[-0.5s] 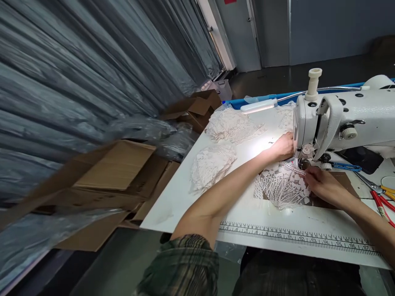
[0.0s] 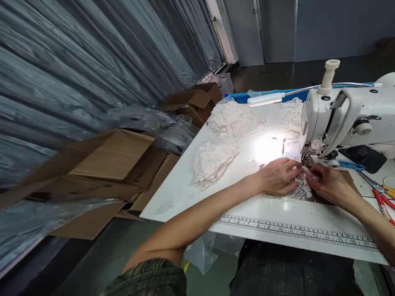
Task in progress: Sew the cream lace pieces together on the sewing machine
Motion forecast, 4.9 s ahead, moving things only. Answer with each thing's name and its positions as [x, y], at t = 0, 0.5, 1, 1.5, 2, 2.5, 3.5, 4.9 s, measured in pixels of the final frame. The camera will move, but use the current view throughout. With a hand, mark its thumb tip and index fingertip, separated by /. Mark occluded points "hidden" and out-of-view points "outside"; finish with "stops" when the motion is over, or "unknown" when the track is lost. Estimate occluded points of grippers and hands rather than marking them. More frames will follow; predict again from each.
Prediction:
cream lace piece: [296, 184] [290, 179] [289, 178] [292, 180] [289, 177] [288, 173] [289, 171] [290, 165]
left hand: [297, 183]/[302, 173] [297, 177]/[303, 176] [298, 180]/[298, 182] [299, 179]/[297, 183] [299, 179]/[298, 182] [297, 178]/[296, 174] [297, 176]/[298, 170] [296, 174]/[300, 170]
right hand: [306, 175]/[309, 179] [305, 182]/[305, 181] [316, 170]/[312, 169] [308, 178]/[301, 170] [315, 183]/[301, 177] [310, 187]/[300, 180] [309, 185]/[299, 178] [309, 182]/[299, 176]

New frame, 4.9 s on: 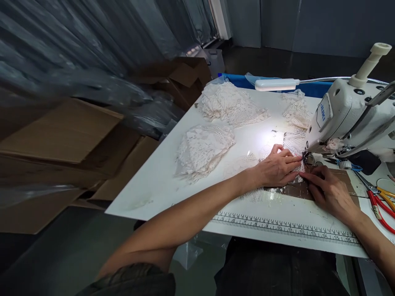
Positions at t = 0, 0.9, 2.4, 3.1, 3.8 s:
cream lace piece: [292, 162] [292, 162] [297, 150] stops
left hand: [299, 172]/[301, 168] [298, 170]/[301, 165] [302, 168]/[301, 167] [304, 165]/[300, 167] [300, 169]/[299, 170]
right hand: [311, 181]/[300, 174] [312, 181]/[301, 173] [321, 169]/[316, 170] [315, 174]/[305, 166] [324, 168]/[312, 164]

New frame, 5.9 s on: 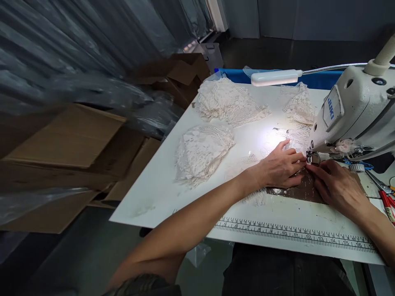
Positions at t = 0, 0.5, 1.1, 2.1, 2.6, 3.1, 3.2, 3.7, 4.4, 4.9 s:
cream lace piece: [241, 168] [241, 168] [241, 168] [245, 175] [281, 205] [316, 232] [310, 232] [290, 191] [294, 189] [294, 194]
left hand: [304, 175]/[304, 168] [304, 174]/[303, 162] [305, 168]/[305, 155] [256, 154]/[247, 159] [290, 191]/[284, 191] [332, 227]/[333, 212] [326, 227]/[331, 210] [288, 165]/[289, 160] [307, 176]/[301, 177] [300, 176]/[295, 174]
right hand: [317, 176]/[307, 166] [323, 171]/[312, 166] [335, 174]/[328, 174] [326, 189]/[321, 176] unknown

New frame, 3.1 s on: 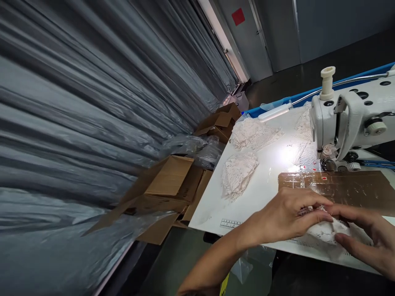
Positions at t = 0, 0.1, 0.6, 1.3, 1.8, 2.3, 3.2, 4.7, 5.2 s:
cream lace piece: [323, 227] [323, 231] [307, 196] [310, 195] [308, 197] [304, 185] [311, 181] [306, 179] [307, 179]
left hand: [333, 220]/[337, 208] [328, 221]/[334, 206] [300, 173]/[301, 168] [318, 181]/[316, 183] [309, 181]/[307, 180] [319, 167]/[310, 160] [313, 178]/[315, 179] [319, 190]/[317, 188] [319, 187]/[316, 175]

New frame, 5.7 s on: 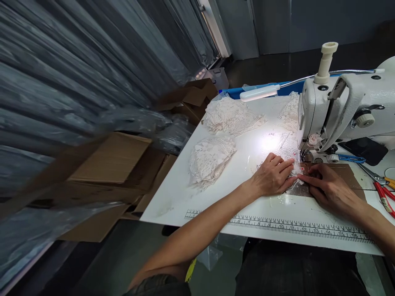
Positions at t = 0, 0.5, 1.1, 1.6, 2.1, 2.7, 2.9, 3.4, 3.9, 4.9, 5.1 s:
cream lace piece: [286, 169] [287, 169] [286, 168] [286, 169] [284, 165] [284, 162] [284, 162] [284, 162] stops
left hand: [297, 177]/[293, 169] [299, 180]/[296, 166] [295, 174]/[293, 163] [299, 181]/[297, 166] [295, 171]/[297, 164] [295, 170]/[299, 163] stops
right hand: [310, 182]/[297, 177] [310, 183]/[298, 177] [309, 183]/[297, 177] [309, 183]/[297, 176] [307, 182]/[297, 174] [312, 176]/[303, 169] [311, 176]/[301, 169] [310, 178]/[301, 171] [312, 177]/[303, 170] [309, 180]/[298, 172] [309, 180]/[297, 172]

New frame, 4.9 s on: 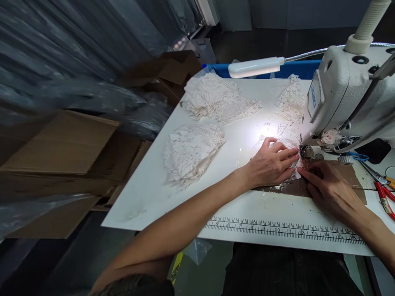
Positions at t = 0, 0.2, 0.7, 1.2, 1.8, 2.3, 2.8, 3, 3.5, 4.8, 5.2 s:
cream lace piece: [283, 156] [283, 155] [282, 152] [282, 151] [281, 148] [281, 143] [280, 139] [280, 138] [281, 143] stops
left hand: [295, 167]/[299, 158] [295, 167]/[299, 158] [295, 168]/[298, 160] [295, 168]/[297, 160] [297, 167]/[298, 159] [298, 160]/[297, 151] [297, 155]/[296, 158] [297, 150]/[296, 154] [298, 163]/[297, 164] [297, 164]/[299, 166] [295, 160]/[297, 166]
right hand: [310, 180]/[297, 170] [310, 180]/[297, 170] [309, 180]/[297, 170] [311, 179]/[298, 169] [310, 178]/[298, 168] [313, 171]/[303, 158] [317, 171]/[309, 169] [308, 175]/[300, 166] [307, 177]/[297, 169] [347, 157]/[342, 156] [350, 152]/[346, 150]

